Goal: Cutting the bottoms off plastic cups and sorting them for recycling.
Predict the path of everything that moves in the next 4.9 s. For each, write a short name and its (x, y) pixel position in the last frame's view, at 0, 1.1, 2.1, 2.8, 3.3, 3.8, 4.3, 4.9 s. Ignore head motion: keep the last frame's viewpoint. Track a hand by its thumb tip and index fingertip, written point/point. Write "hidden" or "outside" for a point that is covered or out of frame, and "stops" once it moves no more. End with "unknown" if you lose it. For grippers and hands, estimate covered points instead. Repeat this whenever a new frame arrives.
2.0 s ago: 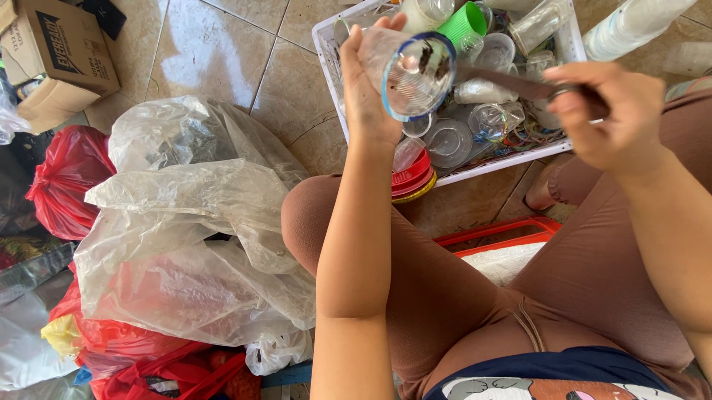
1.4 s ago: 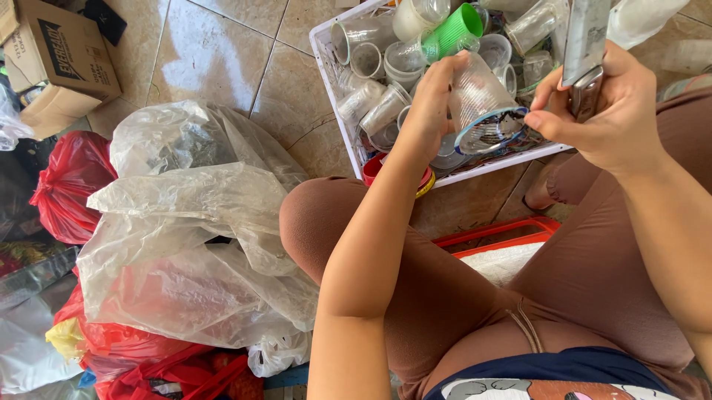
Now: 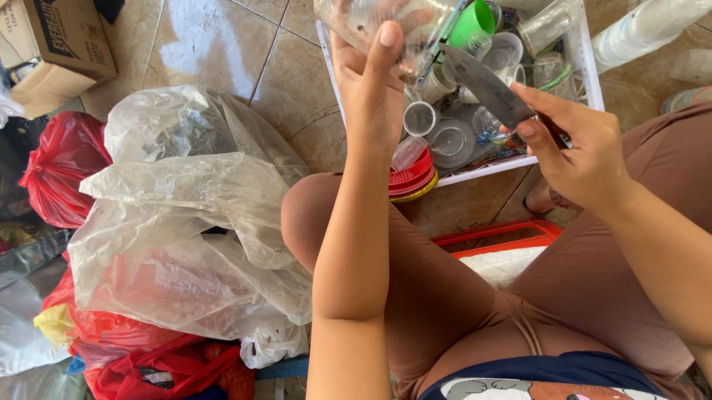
clear ribbed plastic cup with blue rim: (389, 27) (398, 35) (404, 38) (388, 39) (388, 42) (411, 44) (372, 43) (386, 52)
steel kitchen knife: (510, 106) (503, 107) (499, 115) (490, 119) (487, 121) (491, 117) (474, 127) (476, 127)
left hand: (390, 41)/outside (402, 41)/outside (407, 45)/(344, 7) (384, 42)/(326, 12) (386, 49)/(329, 15) (411, 47)/(352, 18) (364, 42)/(312, 22) (385, 49)/(330, 28)
right hand: (518, 128)/(517, 89) (519, 121)/(508, 91) (515, 125)/(502, 96) (513, 133)/(499, 102) (511, 138)/(496, 105) (507, 130)/(492, 99) (496, 147)/(480, 115) (497, 146)/(480, 114)

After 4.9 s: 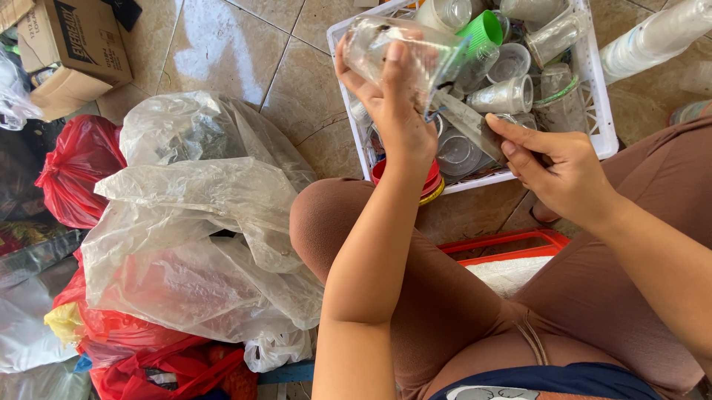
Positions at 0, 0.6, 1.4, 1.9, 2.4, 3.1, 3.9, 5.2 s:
clear ribbed plastic cup with blue rim: (400, 60) (389, 64) (387, 66) (390, 66) (387, 64) (501, 96) (465, 92) (537, 97)
steel kitchen knife: (487, 134) (483, 136) (484, 148) (488, 151) (494, 154) (567, 112) (575, 86) (615, 111)
left hand: (401, 57)/(346, 36) (378, 63)/(336, 60) (380, 65)/(334, 70) (383, 65)/(339, 76) (391, 60)/(334, 73) (470, 78)/(457, 75) (453, 74)/(424, 86) (547, 107)/(531, 58)
right hand: (508, 154)/(492, 122) (505, 154)/(485, 125) (501, 155)/(479, 129) (496, 149)/(471, 124) (494, 144)/(468, 121) (520, 158)/(528, 96) (532, 125)/(579, 77) (559, 122)/(572, 67)

